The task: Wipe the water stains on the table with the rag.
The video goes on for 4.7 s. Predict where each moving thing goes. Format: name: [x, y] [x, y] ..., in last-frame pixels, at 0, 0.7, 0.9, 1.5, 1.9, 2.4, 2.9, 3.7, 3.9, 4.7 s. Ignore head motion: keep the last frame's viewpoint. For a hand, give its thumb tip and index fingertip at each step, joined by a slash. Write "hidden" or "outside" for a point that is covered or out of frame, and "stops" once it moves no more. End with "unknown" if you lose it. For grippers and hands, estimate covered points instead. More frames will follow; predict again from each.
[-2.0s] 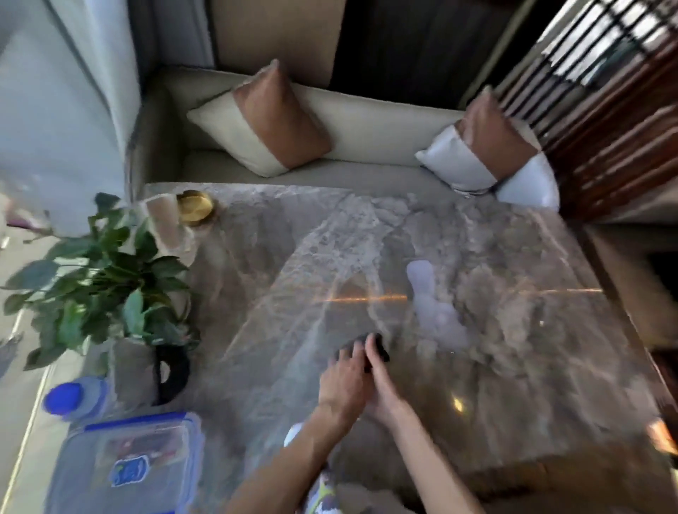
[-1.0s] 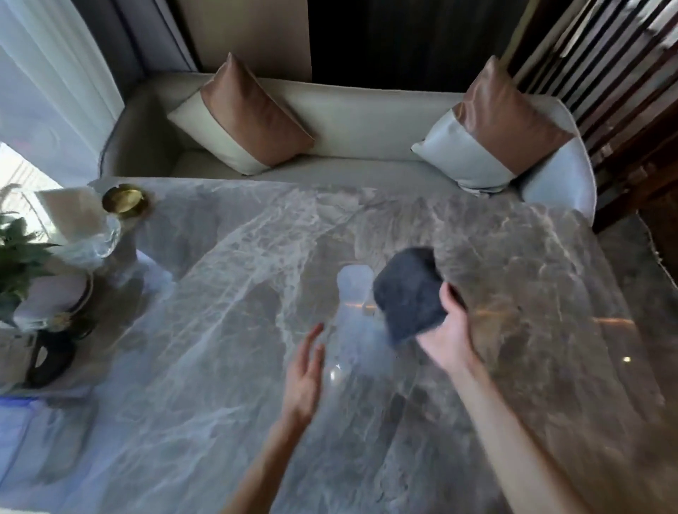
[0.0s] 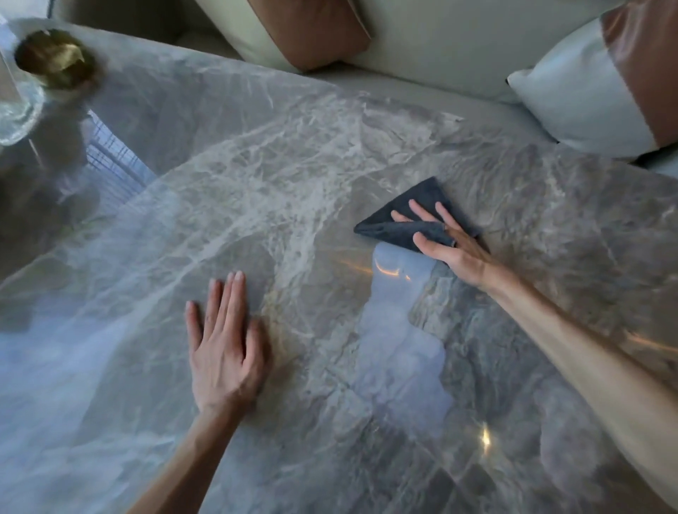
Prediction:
dark gray rag: [415, 219] [392, 303] [393, 317] [392, 346] [397, 364] [403, 381] [407, 406] [397, 435] [394, 432] [370, 428]
left hand: [251, 322]/[236, 276] [246, 328]/[237, 280] [244, 330]/[237, 281] [242, 331]/[237, 282] [242, 330]/[237, 281] [243, 332]/[238, 282] [244, 333]/[240, 283] [250, 337]/[250, 286] [250, 338]/[252, 286] [255, 338]/[260, 285]
right hand: [411, 234]/[393, 214] [393, 327]/[370, 300] [392, 343]/[368, 316] [395, 378]/[368, 342] [398, 400]/[368, 359] [397, 422]/[371, 374] [393, 445]/[378, 385] [366, 443]/[389, 390] [361, 432]/[395, 391] [335, 390]/[390, 391]

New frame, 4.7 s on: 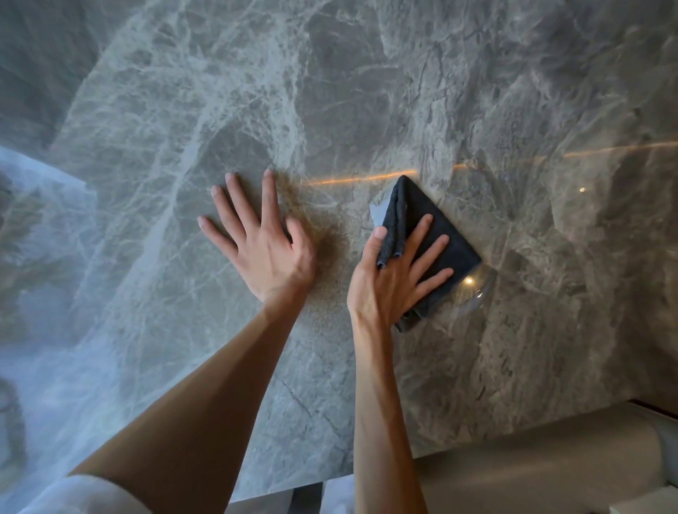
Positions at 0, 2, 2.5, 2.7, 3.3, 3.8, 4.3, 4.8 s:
dark gray rag: [424, 249] [393, 207] [374, 211] [378, 240] [415, 317] [498, 183] [425, 328] [353, 301]
left hand: [285, 222]/[264, 171] [285, 222]/[263, 172] [285, 221]/[262, 172] [286, 221]/[262, 172] [285, 221]/[262, 171] [281, 219]/[256, 169] [269, 224]/[233, 166] [201, 215]/[179, 158]
right hand: [383, 230]/[428, 215] [352, 179]/[378, 154] [345, 230]/[335, 197] [349, 264]/[332, 246] [420, 315]/[398, 323] [497, 186]/[483, 171] [404, 319]/[412, 287] [307, 315]/[308, 274]

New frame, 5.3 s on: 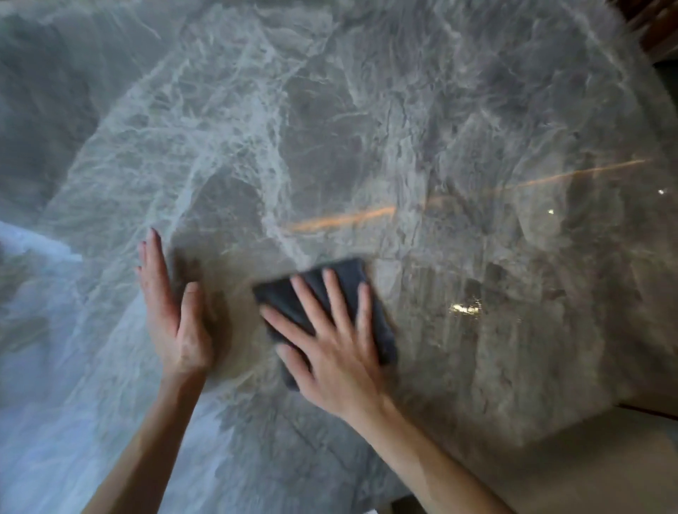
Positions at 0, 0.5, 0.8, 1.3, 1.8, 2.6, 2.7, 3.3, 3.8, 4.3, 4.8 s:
dark gray rag: [323, 318] [356, 326] [310, 228] [316, 327] [472, 255] [416, 369] [489, 257] [342, 157] [380, 167] [513, 239] [313, 450]
left hand: [192, 283]/[154, 240] [201, 282]/[171, 238] [213, 274]/[189, 233] [210, 277]/[190, 238] [220, 274]/[196, 231] [218, 275]/[190, 235] [218, 274]/[192, 233] [215, 278]/[191, 234] [209, 278]/[186, 234] [221, 325]/[182, 283] [165, 420]/[118, 374]
right hand: [282, 344]/[271, 303] [319, 352]/[307, 310] [270, 247]/[263, 206] [276, 369]/[253, 325] [432, 262]/[433, 223] [392, 412]/[365, 370] [437, 251]/[443, 213] [307, 172]/[310, 130] [337, 176]/[346, 137] [480, 248]/[478, 208] [308, 501]/outside

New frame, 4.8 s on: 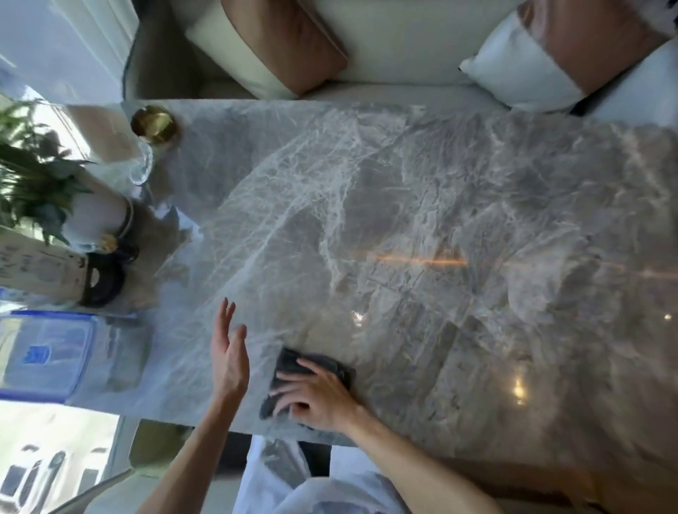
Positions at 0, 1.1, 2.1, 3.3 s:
dark gray rag: [305, 386] [206, 243] [176, 191] [178, 207]
left hand: [243, 321]/[228, 298] [171, 218]/[186, 216] [141, 210]/[149, 210] [180, 226]/[182, 198]
right hand: [293, 410]/[279, 415] [205, 172]/[183, 220] [206, 226]/[195, 220] [186, 239]/[186, 213]

